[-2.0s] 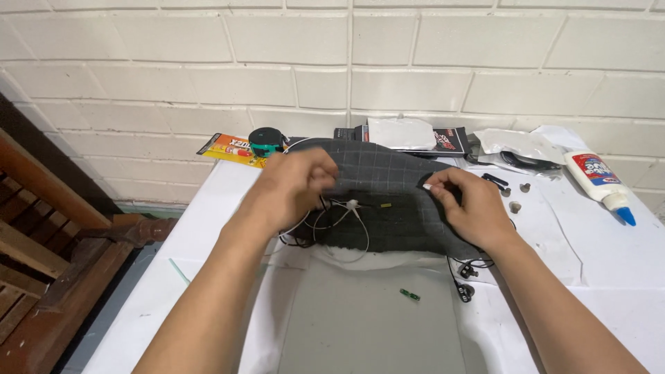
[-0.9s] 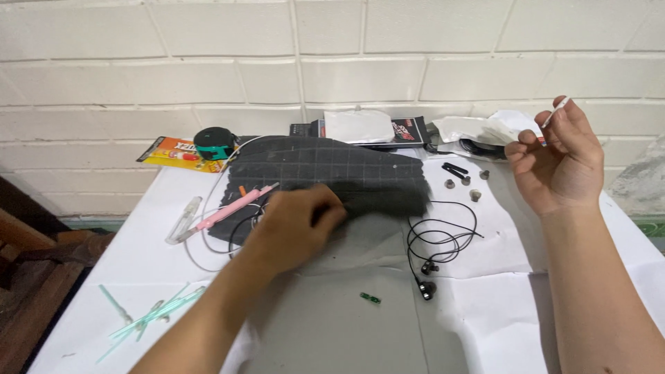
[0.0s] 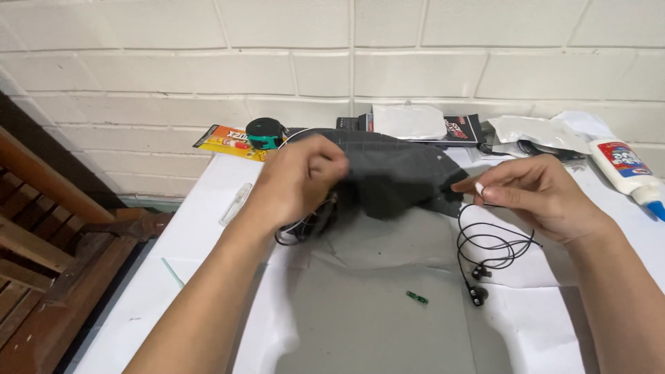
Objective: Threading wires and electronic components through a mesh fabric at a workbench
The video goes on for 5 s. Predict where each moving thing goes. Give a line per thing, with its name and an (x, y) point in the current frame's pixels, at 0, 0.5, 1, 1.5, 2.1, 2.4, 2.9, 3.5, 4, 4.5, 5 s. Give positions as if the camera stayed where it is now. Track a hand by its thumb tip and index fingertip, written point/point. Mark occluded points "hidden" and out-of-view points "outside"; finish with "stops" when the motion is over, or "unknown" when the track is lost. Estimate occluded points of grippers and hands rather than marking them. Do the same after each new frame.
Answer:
dark grey checked cloth: (384, 177) (379, 182) (379, 191) stops
small white plastic shell: (479, 189) (481, 165) (617, 118) outside (651, 122) (561, 132) hidden hidden (498, 147) (528, 140) (555, 133)
left hand: (338, 161)/(337, 170) (366, 209)/(376, 207) (394, 260)/(406, 246) (407, 298)/(425, 313) (410, 253)/(438, 245) (363, 181)/(383, 182) (355, 186)/(373, 190) (283, 172)/(286, 190) (288, 177)/(302, 181) (292, 195)/(309, 192) (296, 183)/(304, 190)
right hand: (488, 195)/(477, 184) (486, 173)/(478, 167) (622, 118)/(625, 109) outside (655, 113)/(661, 111) (565, 122)/(563, 121) (372, 241)/(366, 245) (401, 224)/(394, 217) (495, 146)/(498, 143) (512, 141)/(528, 134) (536, 134)/(529, 141)

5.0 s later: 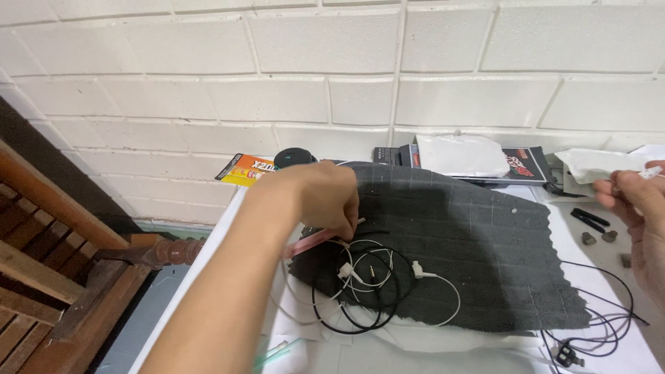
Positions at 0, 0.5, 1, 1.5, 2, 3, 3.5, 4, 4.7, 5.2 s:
small white plastic shell: (649, 172) outside outside outside outside (614, 242) (611, 220) hidden hidden hidden
pink craft knife: (312, 241) (312, 241) (312, 241) (312, 241) (312, 241) (312, 241) (320, 246) (293, 227) (243, 253) hidden
left hand: (341, 234)/(348, 240) (333, 246)/(351, 243) (442, 229)/(446, 242) (588, 232)/(603, 246) (512, 217)/(492, 236) (380, 267)/(384, 239) (336, 221)/(349, 211) (293, 229)/(301, 230) (253, 249)/(243, 241) (356, 248)/(392, 246)
right hand: (622, 173)/(612, 181) outside outside outside outside (614, 262)/(612, 255) (611, 232)/(598, 220) (491, 277)/(463, 273) (513, 242)/(505, 232) (535, 224)/(535, 191)

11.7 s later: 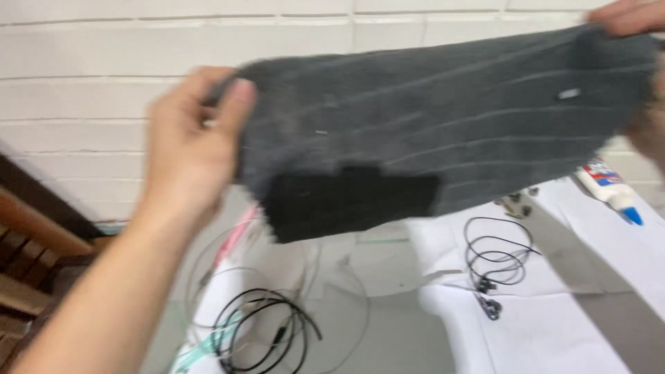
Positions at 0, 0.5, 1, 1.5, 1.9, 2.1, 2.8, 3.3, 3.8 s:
dark grey checked cloth: (426, 135) (347, 189) (350, 184) stops
black wired earphones: (497, 258) (497, 258) (497, 258) (497, 258) (497, 258) (497, 258) (497, 258) (499, 262) (534, 290)
white tissue sheet: (364, 270) (364, 270) (364, 270) (390, 238) (378, 210) (380, 213) (378, 223) (349, 272) (371, 279)
left hand: (249, 86)/(254, 83) (283, 126)/(254, 95) (431, 322)/(425, 275) (402, 263)/(402, 258) (369, 224)/(365, 226) (370, 228)/(368, 228) (366, 231)/(365, 230) (468, 279)/(464, 268) (474, 277)/(469, 283)
right hand: (626, 43)/(613, 32) (480, 138)/(452, 119) (576, 215)/(544, 213) (556, 230)/(543, 214) (564, 215)/(558, 208) (573, 206)/(569, 200) (543, 151)/(538, 142) (491, 237)/(480, 238) (513, 214)/(493, 211)

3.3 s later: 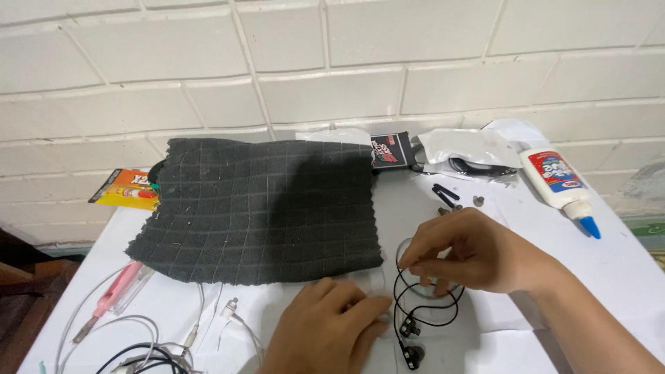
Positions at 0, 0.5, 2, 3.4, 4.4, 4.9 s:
dark grey checked cloth: (265, 211) (265, 211) (287, 208) (273, 225) (307, 222) (310, 215)
small white plastic shell: hidden hidden hidden hidden (334, 226) (280, 225)
white oval plastic shell with a hole: hidden hidden hidden (229, 373) outside outside
black wired earphones: (426, 296) (445, 344) stops
white tissue sheet: (270, 306) (293, 315) outside stops
left hand: (387, 320)/(386, 305) (399, 313)/(394, 320) (201, 310)/(203, 265) (271, 294)/(281, 301) (210, 262)/(182, 263) (224, 231)/(220, 220)
right hand: (414, 269)/(403, 270) (437, 242)/(415, 239) (350, 234)/(328, 226) (318, 271)/(303, 259) (346, 233)/(339, 226) (276, 239)/(277, 233)

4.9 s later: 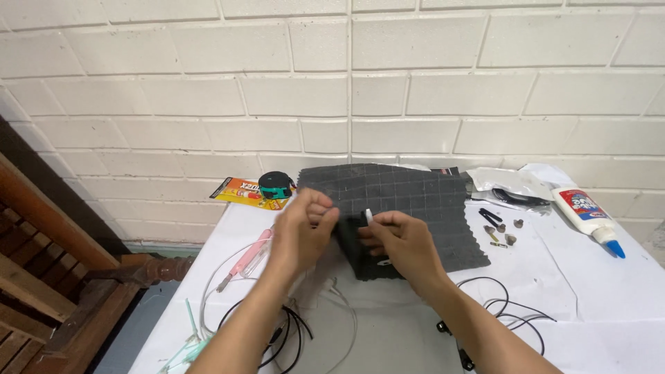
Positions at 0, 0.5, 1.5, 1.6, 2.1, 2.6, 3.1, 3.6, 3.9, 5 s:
dark grey checked cloth: (395, 208) (396, 208) (393, 207) (379, 214) (384, 221) (383, 226) (396, 214) (395, 216) (395, 216) (402, 232)
small white plastic shell: (369, 216) (374, 215) (384, 213) (413, 195) (423, 207) (403, 210) (396, 217) (382, 231) hidden hidden
left hand: (333, 214)/(328, 207) (362, 225)/(360, 224) (330, 212)/(337, 212) (325, 212)/(333, 215) (311, 208)/(312, 207) (346, 226)/(357, 228) (361, 237)/(368, 233) (364, 237)/(372, 229) (367, 241)/(373, 235) (362, 240)/(367, 228)
right hand: (367, 224)/(364, 223) (367, 236)/(361, 234) (364, 227)/(364, 218) (408, 208)/(406, 200) (426, 218)/(422, 215) (400, 219)/(399, 216) (394, 230)/(396, 215) (384, 244)/(380, 228) (386, 248)/(378, 237) unknown

